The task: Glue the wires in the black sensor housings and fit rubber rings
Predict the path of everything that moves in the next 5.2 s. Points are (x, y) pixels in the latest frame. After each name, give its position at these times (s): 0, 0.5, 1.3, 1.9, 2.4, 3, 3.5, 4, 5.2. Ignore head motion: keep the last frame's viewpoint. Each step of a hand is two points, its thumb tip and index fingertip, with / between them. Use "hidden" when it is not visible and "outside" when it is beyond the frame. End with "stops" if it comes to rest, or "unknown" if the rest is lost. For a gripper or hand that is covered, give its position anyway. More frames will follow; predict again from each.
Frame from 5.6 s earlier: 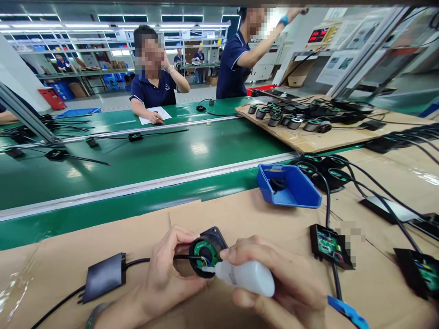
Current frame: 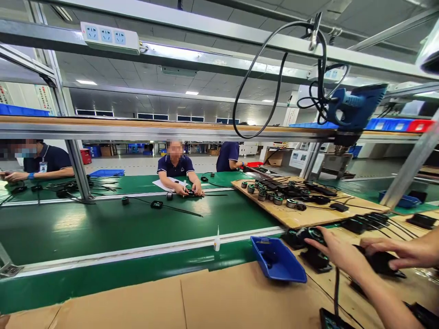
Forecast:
white glue bottle with nozzle: (217, 242) (217, 242) (217, 242) (217, 242) (218, 242) (202, 284) (195, 309) (203, 296) (205, 306)
black round sensor housing with cable and open circuit box: (316, 239) (233, 304) outside outside outside (163, 322) outside outside (165, 328)
right hand: (309, 237)/(312, 230) (235, 317)/(224, 282) outside (230, 277)/(228, 269) (211, 245)/(214, 245) (199, 293)/(198, 282) (195, 315)/(192, 307) (206, 299)/(198, 290) (210, 284)/(203, 297)

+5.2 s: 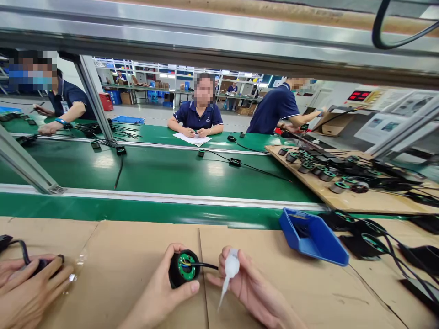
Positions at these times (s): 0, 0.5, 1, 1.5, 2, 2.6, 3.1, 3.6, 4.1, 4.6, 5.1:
white glue bottle with nozzle: (231, 266) (228, 253) (230, 257) (236, 255) (227, 279) (220, 278) (220, 278) (219, 278) (220, 276) (224, 276) (246, 257)
black round sensor housing with cable and open circuit box: (185, 269) (187, 279) (180, 270) (181, 274) (185, 279) (185, 278) (185, 279) (185, 279) (185, 278) (185, 278) (193, 288)
left hand: (197, 278)/(187, 253) (199, 282)/(192, 269) (184, 266)/(185, 261) (183, 270)/(184, 267) (187, 275)/(188, 269) (188, 275)/(188, 268) (189, 276)/(189, 268) (190, 276)/(189, 269) (189, 275)/(189, 269) (188, 273)/(188, 269) (211, 314)/(200, 287)
right hand: (240, 248)/(227, 255) (237, 245)/(225, 247) (237, 244)/(226, 248) (238, 252)/(235, 240) (224, 301)/(227, 259) (215, 297)/(211, 266) (213, 296)/(210, 268) (213, 296)/(209, 266) (213, 294)/(210, 264) (219, 289)/(218, 265) (241, 262)/(243, 244)

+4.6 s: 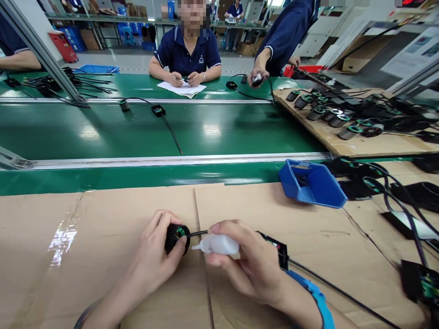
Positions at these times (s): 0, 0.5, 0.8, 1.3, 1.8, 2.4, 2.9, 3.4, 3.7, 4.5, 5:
white glue bottle with nozzle: (219, 244) (246, 219) (225, 237) (220, 250) (217, 248) (251, 244) (232, 262) (231, 268) (230, 270) (243, 241) (249, 227)
black round sensor housing with cable and open circuit box: (178, 239) (187, 248) (188, 250) (189, 252) (189, 252) (199, 255) (200, 261) (199, 263) (200, 264) (190, 244) (185, 234)
left hand: (181, 234)/(181, 230) (205, 271)/(194, 245) (203, 271)/(194, 245) (203, 273)/(195, 251) (204, 273)/(197, 247) (218, 290)/(205, 241) (222, 299)/(203, 247) (218, 302)/(201, 249) (217, 304)/(201, 249) unknown
right hand: (213, 255)/(211, 232) (239, 223)/(243, 203) (219, 243)/(218, 223) (217, 255)/(207, 239) (213, 255)/(205, 238) (248, 252)/(251, 228) (231, 270)/(227, 252) (223, 280)/(223, 255) (223, 285)/(222, 261) unknown

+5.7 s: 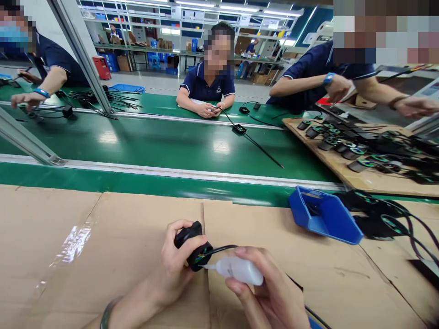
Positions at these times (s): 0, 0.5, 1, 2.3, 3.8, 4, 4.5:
white glue bottle with nozzle: (239, 270) (238, 271) (263, 222) (231, 183) stops
black round sensor housing with cable and open circuit box: (194, 248) (194, 248) (193, 246) (194, 247) (201, 252) (201, 250) (205, 250)
left hand: (194, 250)/(207, 241) (192, 250)/(207, 240) (202, 257)/(202, 235) (194, 263)/(196, 224) (195, 245)/(210, 231) (201, 251)/(209, 235) (208, 258)/(210, 240)
right hand: (235, 275)/(235, 254) (232, 275)/(234, 252) (270, 219)/(266, 213) (313, 202)/(318, 202) (216, 250)/(213, 250) stops

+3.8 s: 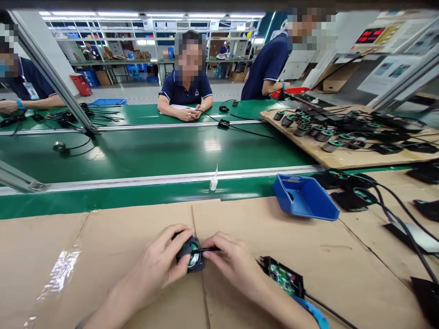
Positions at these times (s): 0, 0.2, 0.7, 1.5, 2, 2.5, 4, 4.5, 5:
black round sensor housing with cable and open circuit box: (190, 255) (190, 254) (193, 253) (193, 251) (197, 252) (193, 253) (203, 288) (203, 284) (203, 284)
black rubber ring cover: (183, 248) (187, 249) (191, 249) (192, 249) (195, 250) (192, 251) (203, 280) stops
left hand: (182, 249)/(194, 233) (188, 255)/(196, 237) (195, 260)/(197, 242) (194, 263)/(197, 245) (198, 266)/(199, 244) (194, 263)/(197, 249) (204, 270)/(216, 255) (203, 261)/(215, 257) (207, 271)/(218, 260)
right hand: (206, 250)/(202, 251) (206, 250)/(202, 252) (206, 248)/(201, 252) (206, 247)/(203, 253) (206, 246)/(203, 254) (208, 272)/(210, 281) (209, 278)/(199, 256) (211, 277)/(201, 252) (210, 282)/(200, 256)

